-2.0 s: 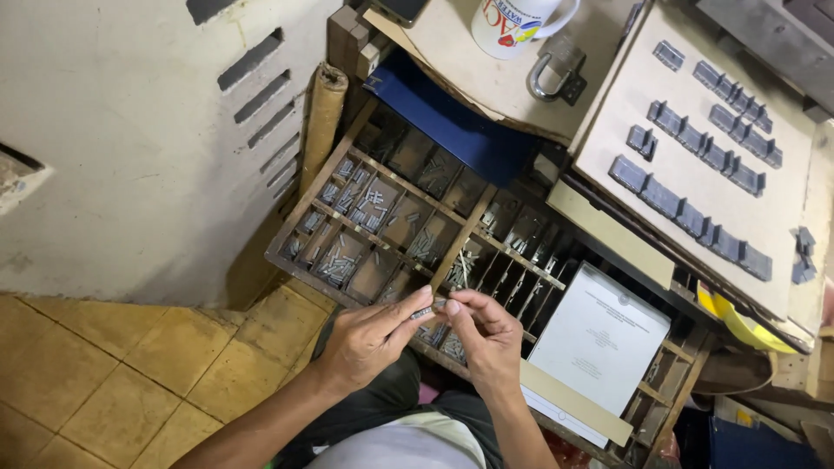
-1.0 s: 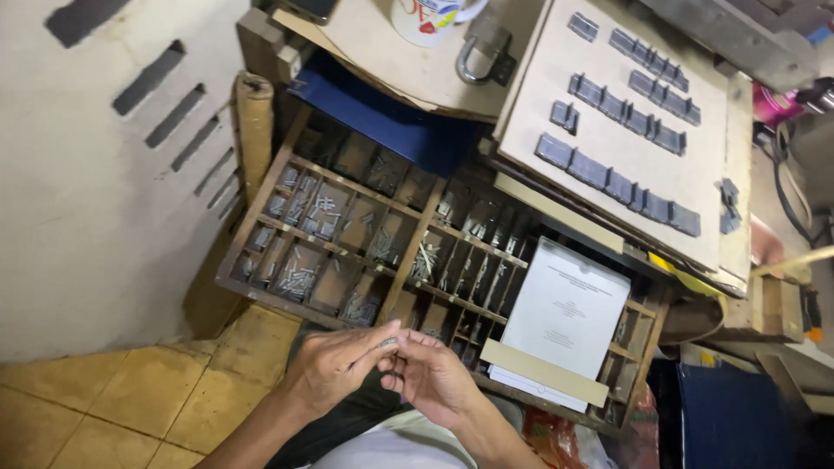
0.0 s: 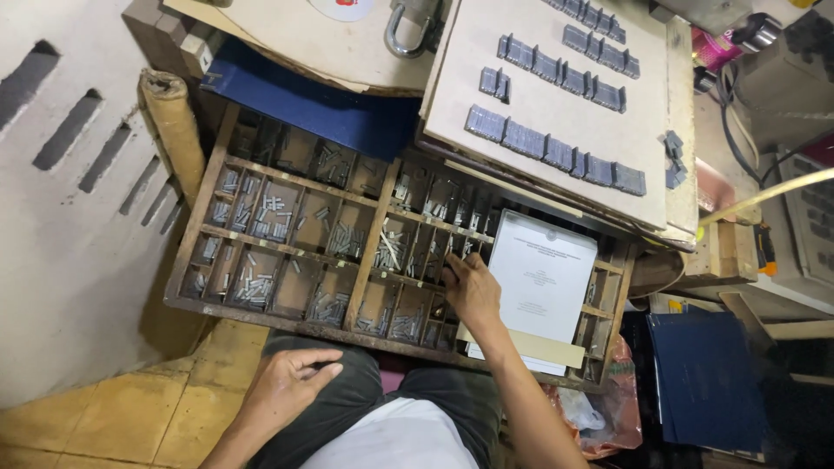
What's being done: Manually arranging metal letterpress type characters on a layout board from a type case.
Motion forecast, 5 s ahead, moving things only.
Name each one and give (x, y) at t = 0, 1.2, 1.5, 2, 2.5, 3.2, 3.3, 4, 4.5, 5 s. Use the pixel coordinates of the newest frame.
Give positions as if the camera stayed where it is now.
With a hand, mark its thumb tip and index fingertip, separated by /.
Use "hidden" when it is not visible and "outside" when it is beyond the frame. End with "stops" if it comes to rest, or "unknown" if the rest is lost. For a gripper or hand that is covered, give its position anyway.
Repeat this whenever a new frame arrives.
row of metal type characters: (317, 366) (407, 343) (402, 345) (398, 352) (398, 355) (377, 353) (375, 355) (377, 352) (378, 347) (382, 343)
small flat metal spacer: hidden hidden hidden hidden hidden hidden hidden hidden (465, 287) (468, 315)
left hand: (340, 366)/(343, 353) (411, 354)/(415, 317) (406, 357)/(409, 321) (406, 363)/(406, 329) (403, 366)/(407, 336) (387, 358)/(393, 337) (388, 362)/(390, 334) (388, 361)/(387, 334) (386, 353)/(386, 328) (389, 351)/(391, 326)
right hand: (447, 269)/(449, 251) (431, 346)/(427, 335) (419, 351)/(413, 327) (422, 361)/(427, 326) (419, 365)/(424, 329) (400, 361)/(401, 326) (396, 363)/(390, 337) (406, 347)/(395, 340) (466, 289)/(456, 286) (475, 320)/(473, 318)

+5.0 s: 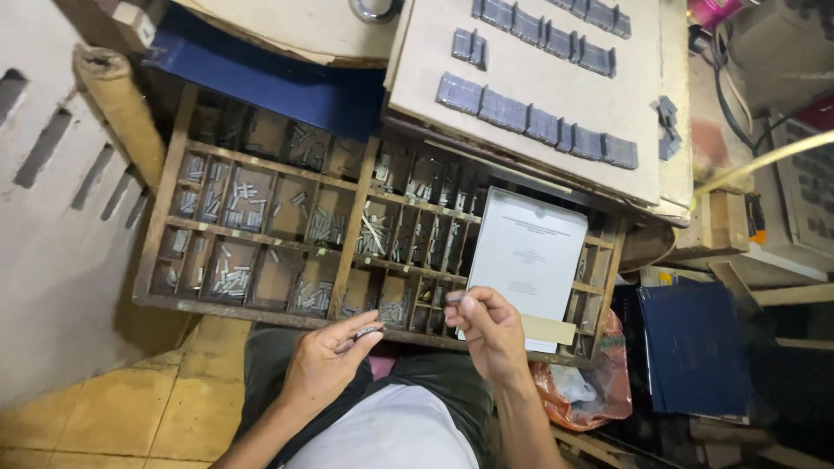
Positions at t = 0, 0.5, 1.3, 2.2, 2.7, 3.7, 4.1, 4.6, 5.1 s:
row of metal type characters: (367, 330) (370, 336) (371, 342) (372, 349) (363, 345) (244, 389) (235, 390) (174, 386) (171, 386)
small flat metal spacer: (456, 297) (393, 333) hidden hidden hidden hidden hidden hidden hidden
left hand: (375, 338)/(377, 311) (382, 342)/(382, 315) (377, 348)/(381, 321) (381, 358)/(381, 326) (373, 350)/(382, 333) (252, 384)/(263, 366) (228, 388)/(247, 363) (180, 379)/(197, 353) (186, 375)/(192, 350)
right hand: (464, 302)/(462, 300) (401, 339)/(395, 332) (389, 339)/(381, 337) (405, 352)/(400, 331) (400, 349)/(391, 329) (205, 278)/(200, 280) (175, 290)/(178, 287) (193, 291)/(200, 285) (195, 287)/(206, 281)

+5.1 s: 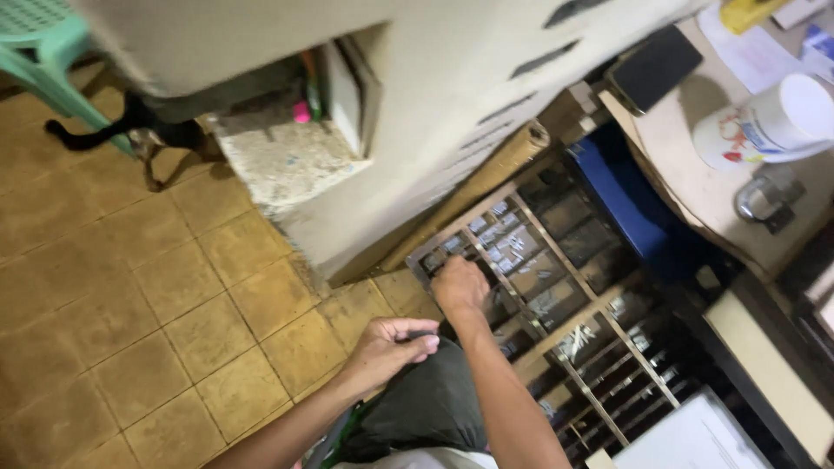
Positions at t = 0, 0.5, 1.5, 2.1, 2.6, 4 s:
row of metal type characters: (416, 336) (454, 344) (497, 388) (484, 396) (497, 398) (555, 408)
small metal type piece: hidden (502, 326) (518, 390) hidden hidden hidden
thin shiny metal spacer: hidden hidden hidden hidden (611, 373) (620, 448)
left hand: (435, 339)/(439, 323) (467, 350)/(470, 334) (508, 401)/(513, 378) (503, 407)/(504, 398) (517, 410)/(516, 404) (570, 425)/(570, 402)
right hand: (446, 279)/(448, 279) (512, 330)/(505, 324) (513, 398)/(513, 392) (598, 379)/(592, 363) (610, 375)/(605, 380) (632, 457)/(625, 447)

